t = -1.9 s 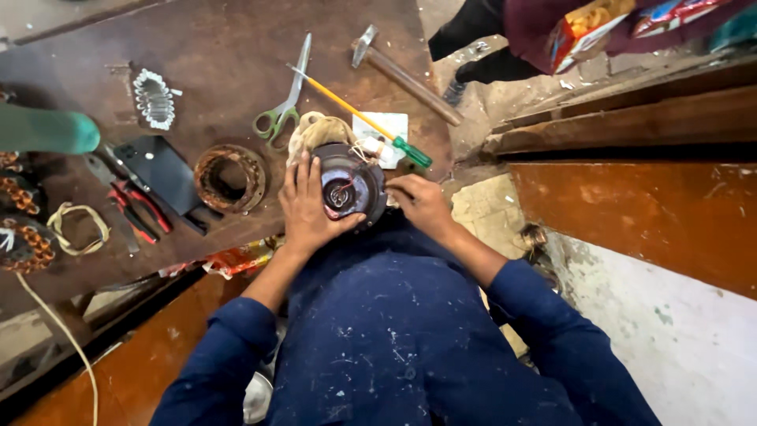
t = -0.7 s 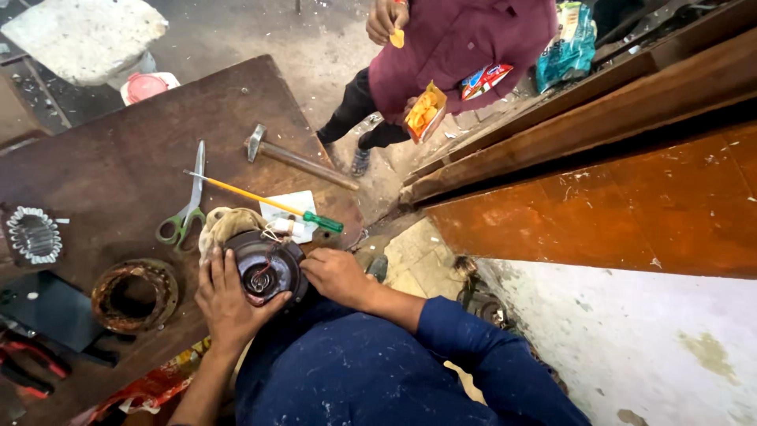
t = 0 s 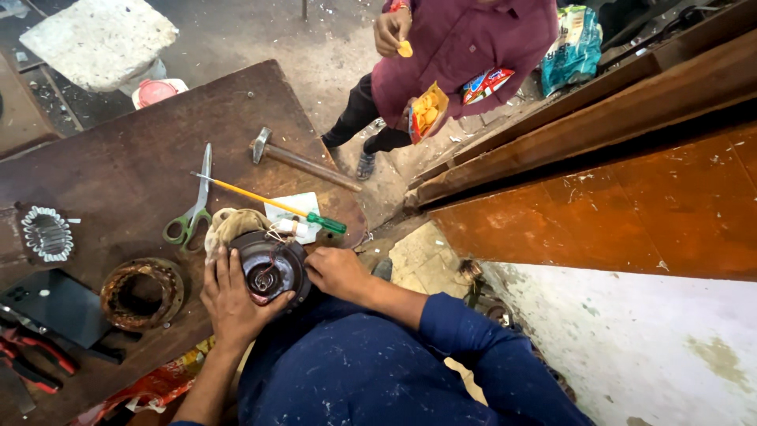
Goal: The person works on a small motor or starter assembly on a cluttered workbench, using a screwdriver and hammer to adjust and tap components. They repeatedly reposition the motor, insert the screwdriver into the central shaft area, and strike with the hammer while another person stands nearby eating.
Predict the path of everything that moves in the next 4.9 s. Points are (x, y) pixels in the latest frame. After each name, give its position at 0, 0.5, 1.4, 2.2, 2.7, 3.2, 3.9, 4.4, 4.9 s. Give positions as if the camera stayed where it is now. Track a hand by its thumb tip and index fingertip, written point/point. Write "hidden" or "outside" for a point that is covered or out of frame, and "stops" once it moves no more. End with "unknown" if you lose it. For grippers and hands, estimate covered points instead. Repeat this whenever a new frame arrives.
green-handled yellow screwdriver: (272, 202) (272, 202) (272, 202) (272, 202) (272, 202) (272, 202) (371, 238) (353, 270) (345, 269)
left hand: (290, 295)/(232, 251) (291, 295)/(232, 251) (292, 296)/(234, 251) (293, 295)/(235, 250) (295, 295)/(236, 250) (299, 290)/(237, 248) (297, 294)/(232, 258) (287, 278)/(216, 253) (277, 268)/(201, 263)
right hand: (308, 273)/(308, 266) (306, 268)/(307, 261) (310, 274)/(316, 271) (309, 271)/(312, 268) (309, 271)/(311, 264) (312, 258)/(319, 250) (423, 234)/(428, 214) (397, 256)/(399, 237) (420, 268)/(436, 251)

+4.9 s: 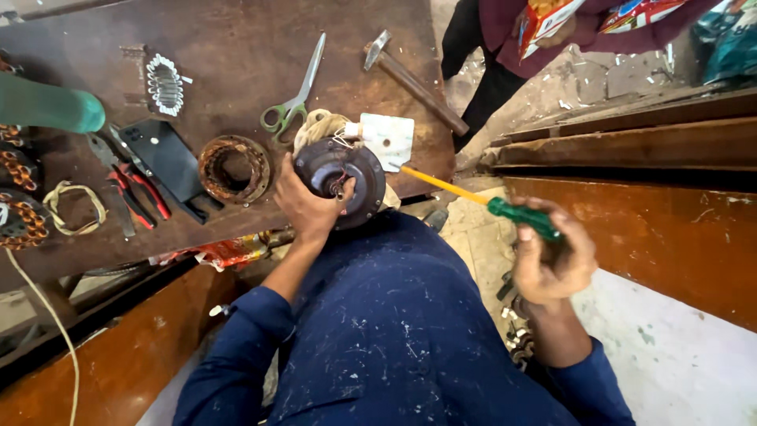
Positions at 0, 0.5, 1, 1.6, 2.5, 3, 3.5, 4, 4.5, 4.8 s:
dark round fan motor: (341, 182) (330, 172) (335, 180) (340, 179) (338, 177) (336, 175) (335, 175) (335, 176) stops
green-handled yellow screwdriver: (473, 196) (507, 180) (458, 219) (422, 214) (407, 213) (389, 214) (407, 166) (407, 158) (419, 149) (434, 148)
right hand: (524, 226)/(554, 213) (510, 210)/(551, 197) (504, 261)/(556, 277) (454, 260)/(487, 273) (435, 261)/(463, 277) (406, 273)/(424, 286) (416, 202)/(457, 184) (418, 191)/(433, 158) (426, 186)/(431, 138) (422, 184)/(428, 126)

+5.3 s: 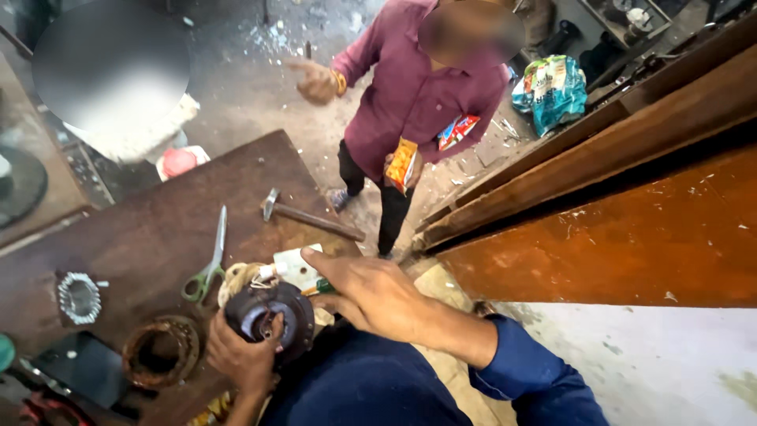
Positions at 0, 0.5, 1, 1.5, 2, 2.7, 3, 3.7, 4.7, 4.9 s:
green-handled yellow screwdriver: (319, 286) hidden hidden hidden (359, 320) (379, 307) (389, 302) (373, 254) (351, 247) (351, 247)
left hand: (280, 316)/(220, 308) (292, 312)/(234, 306) (285, 313)/(228, 307) (289, 318)/(231, 311) (284, 310)/(223, 297) (289, 311)/(228, 302) (289, 310)/(227, 302) (281, 313)/(232, 298) (264, 317)/(215, 301) (261, 319)/(210, 303)
right hand: (322, 305)/(310, 251) (329, 309)/(311, 259) (320, 313)/(288, 270) (331, 314)/(315, 272) (334, 299)/(336, 244) (333, 313)/(320, 268) (338, 292)/(338, 248) (390, 272)/(392, 267) (300, 309)/(306, 304) (312, 287)/(312, 277)

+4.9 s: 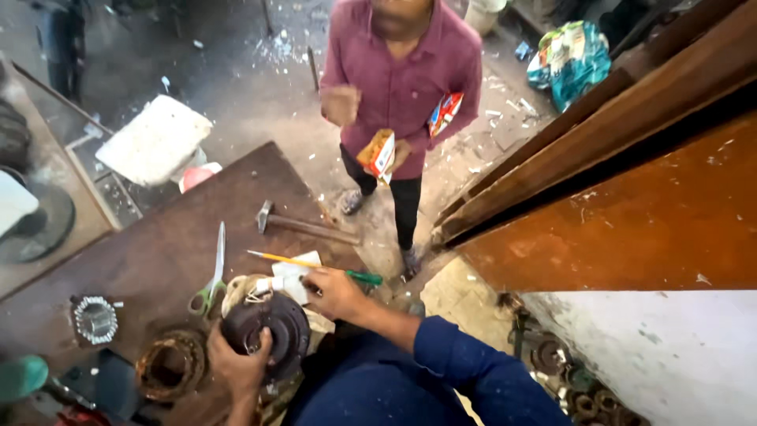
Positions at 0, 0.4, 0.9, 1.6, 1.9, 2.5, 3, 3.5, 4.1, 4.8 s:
dark round fan motor: (266, 336) (272, 332) (272, 333) (271, 324) (273, 315) (266, 321) (272, 317) (283, 318) (303, 328) (288, 326)
left hand: (267, 328)/(220, 318) (271, 329)/(223, 323) (274, 326)/(228, 319) (267, 319)/(227, 306) (262, 314)/(223, 302) (245, 326)/(234, 298) (250, 322)/(237, 294) (277, 339)/(231, 315) (284, 336)/(267, 321) (247, 285)/(246, 286)
right hand: (308, 294)/(307, 285) (324, 284)/(318, 279) (328, 272)/(322, 261) (328, 255)/(329, 246) (337, 261)/(338, 243) (345, 264)/(346, 248) (305, 295)/(303, 269) (289, 291)/(281, 279) (282, 288)/(289, 283) (255, 277)/(272, 280)

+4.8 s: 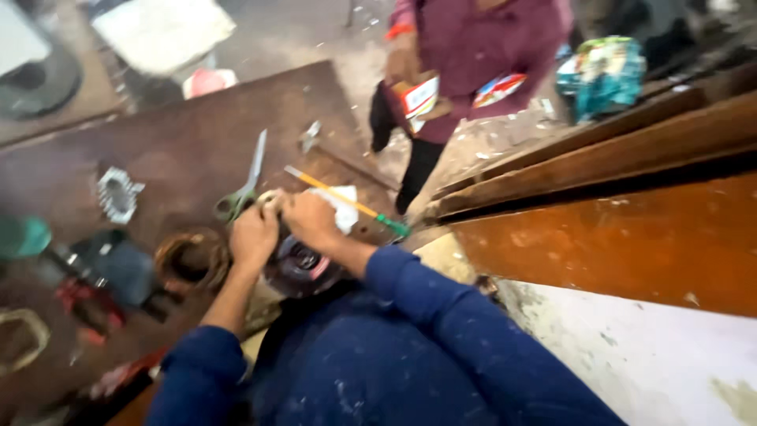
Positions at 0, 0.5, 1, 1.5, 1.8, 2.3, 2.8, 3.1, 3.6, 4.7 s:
dark round fan motor: (300, 259) (298, 268) (304, 260) (310, 257) (306, 262) (307, 265) (305, 241) (300, 238) (300, 241) (301, 232)
wooden-handled hammer: (348, 163) (348, 163) (348, 163) (348, 163) (348, 163) (348, 163) (348, 163) (348, 143) (364, 216) (351, 255)
left hand: (273, 206)/(267, 206) (272, 197)/(269, 209) (274, 195)/(273, 212) (276, 203)/(273, 209) (284, 204)/(274, 210) (286, 200)/(280, 209) (278, 239)/(268, 223) (302, 271)/(288, 252) (322, 272)/(283, 213) (319, 269)/(285, 209)
right hand: (280, 201)/(293, 209) (280, 199)/(287, 199) (280, 192)/(290, 199) (306, 200)/(317, 216) (291, 202)/(308, 218) (297, 196)/(311, 209) (343, 177)/(350, 165) (361, 160)/(367, 140) (375, 239)/(374, 210) (372, 277)/(360, 255)

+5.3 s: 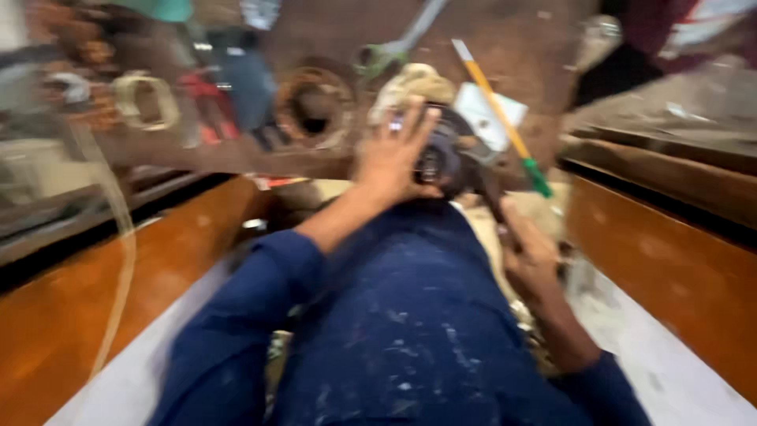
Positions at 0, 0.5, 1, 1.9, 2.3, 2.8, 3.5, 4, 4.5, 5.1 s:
dark round fan motor: (428, 150) (400, 136) (403, 144) (392, 177) (408, 190) (397, 183) (393, 166) (395, 172) (397, 171) (403, 180)
green-handled yellow screwdriver: (503, 120) (503, 120) (503, 120) (503, 120) (503, 120) (474, 164) (542, 271) (529, 268) (536, 245) (545, 219)
wooden-handled hammer: (490, 187) (444, 169) (447, 166) (501, 74) (500, 108) stops
left hand: (429, 198)/(428, 109) (406, 185)/(405, 95) (403, 193)/(405, 103) (376, 164)/(377, 96) (402, 188)/(423, 116) (406, 175)/(364, 121) (408, 171)/(359, 119) (410, 171)/(360, 120) (409, 175)/(363, 120) (418, 177)/(373, 120)
right hand: (493, 226)/(496, 197) (466, 217)/(465, 189) (469, 203)/(469, 177) (499, 125)/(519, 98) (430, 167)/(420, 141) (485, 192)/(497, 179) (572, 319)/(586, 305) (558, 314)/(573, 303) (614, 271)/(610, 247) outside/(630, 261)

